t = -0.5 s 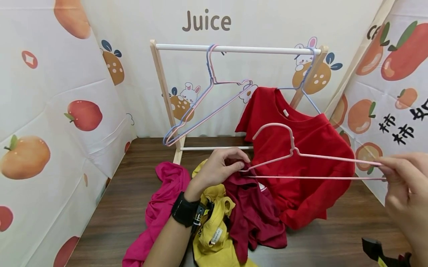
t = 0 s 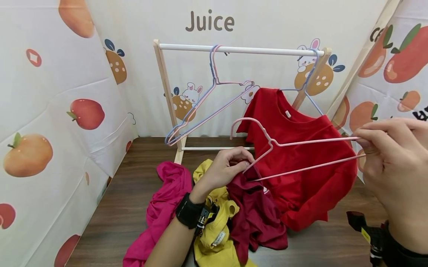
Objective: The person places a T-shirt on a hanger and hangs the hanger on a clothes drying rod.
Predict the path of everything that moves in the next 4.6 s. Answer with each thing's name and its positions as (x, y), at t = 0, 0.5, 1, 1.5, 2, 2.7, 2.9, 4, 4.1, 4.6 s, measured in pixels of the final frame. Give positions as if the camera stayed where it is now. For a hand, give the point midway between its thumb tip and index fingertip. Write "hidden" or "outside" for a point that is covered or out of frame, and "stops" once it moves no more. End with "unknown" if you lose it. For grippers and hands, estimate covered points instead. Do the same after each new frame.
pink wire hanger: (273, 144) (262, 145) (254, 149) (253, 146) (234, 135) (221, 131) (216, 129) (215, 128) (215, 128) (216, 132)
maroon T-shirt: (255, 211) (256, 211) (257, 211) (256, 211) (252, 205) (248, 202) (246, 200) (263, 184) (265, 182) (270, 181)
left hand: (252, 163) (251, 162) (247, 161) (252, 160) (238, 149) (227, 146) (222, 144) (222, 141) (222, 142) (222, 148)
right hand: (364, 131) (345, 133) (330, 136) (333, 135) unknown

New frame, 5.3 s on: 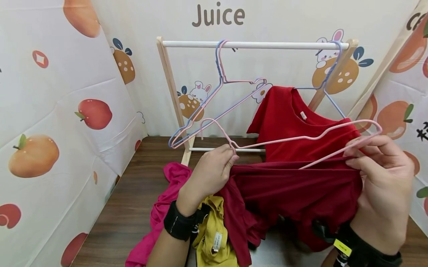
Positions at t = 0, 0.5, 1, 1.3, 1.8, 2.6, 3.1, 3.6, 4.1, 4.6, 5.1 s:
pink wire hanger: (235, 147) (238, 149) (243, 156) (240, 158) (244, 167) (255, 177) (254, 177) (262, 182) (264, 184) (261, 179) (258, 174)
maroon T-shirt: (291, 197) (293, 198) (293, 198) (293, 200) (298, 202) (311, 208) (310, 207) (309, 206) (309, 208) (297, 217) (306, 209)
left hand: (235, 163) (239, 164) (242, 165) (236, 165) (237, 171) (243, 180) (242, 180) (251, 185) (253, 187) (251, 181) (248, 177)
right hand: (354, 148) (357, 160) (365, 156) (356, 157) (375, 150) (401, 153) (393, 157) (381, 163) (362, 158) (326, 163) (330, 183)

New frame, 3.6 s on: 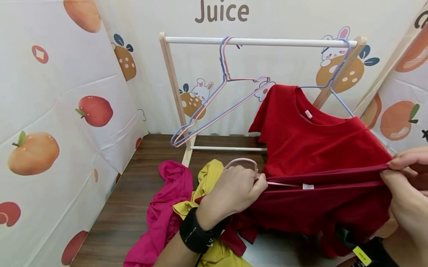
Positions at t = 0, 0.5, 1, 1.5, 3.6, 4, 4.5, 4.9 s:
pink wire hanger: (266, 182) (269, 185) (265, 179) (262, 174) (327, 127) (341, 128) (349, 109) (357, 91)
maroon T-shirt: (314, 208) (314, 210) (303, 219) (311, 211) (324, 200) (327, 200) (328, 184) (328, 169)
left hand: (255, 186) (257, 187) (255, 182) (252, 177) (212, 135) (204, 132) (208, 134) (210, 135)
right hand: (390, 165) (370, 159) (332, 164) (336, 184) unknown

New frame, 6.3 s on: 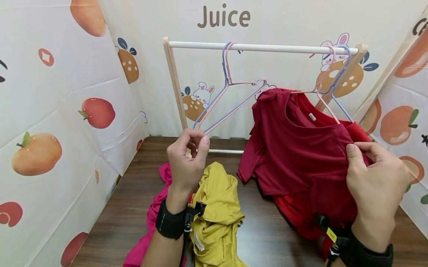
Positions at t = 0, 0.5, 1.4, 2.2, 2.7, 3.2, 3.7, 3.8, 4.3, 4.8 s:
pink wire hanger: (231, 83) (231, 83) (231, 83) (232, 84) (270, 77) (305, 82) (325, 82) (330, 81) (344, 78) (342, 79)
left hand: (206, 139) (196, 136) (174, 130) (175, 131) (181, 134) (209, 169) (203, 193) (199, 193) (184, 209) (209, 181)
right hand: (358, 143) (364, 143) (220, 150) (201, 136) (243, 142) (295, 173) (327, 184) (330, 186) (342, 187) (342, 188)

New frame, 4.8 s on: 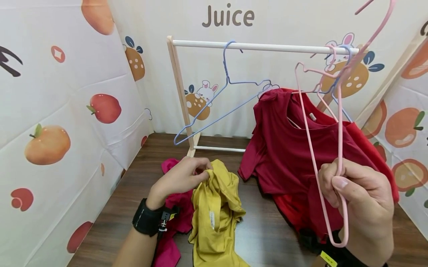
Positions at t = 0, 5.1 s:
pink wire hanger: (338, 79) (241, 146)
yellow T-shirt: (217, 214) (210, 206)
left hand: (209, 177) (190, 139)
right hand: (335, 186) (318, 242)

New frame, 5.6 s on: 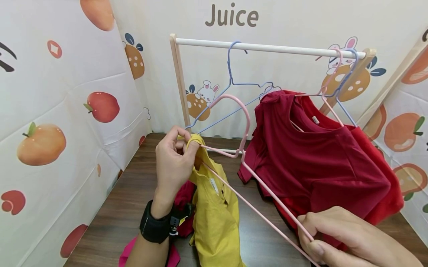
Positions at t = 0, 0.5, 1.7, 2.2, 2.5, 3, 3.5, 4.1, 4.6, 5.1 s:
pink wire hanger: (241, 153) (240, 152) (233, 157) (235, 155) (238, 152) (249, 153) (255, 160) (251, 158) (250, 159) (248, 156)
yellow T-shirt: (216, 211) (216, 212) (218, 214) (218, 214) (217, 214) (217, 216) (218, 217) (219, 218) (220, 219) (222, 218)
left hand: (193, 142) (198, 145) (204, 154) (203, 157) (204, 157) (217, 161) (223, 165) (221, 163) (220, 162) (219, 159)
right hand: (312, 251) (307, 246) (303, 239) (310, 242) (312, 243) (304, 233) (272, 206) (238, 196) (229, 195) (231, 202)

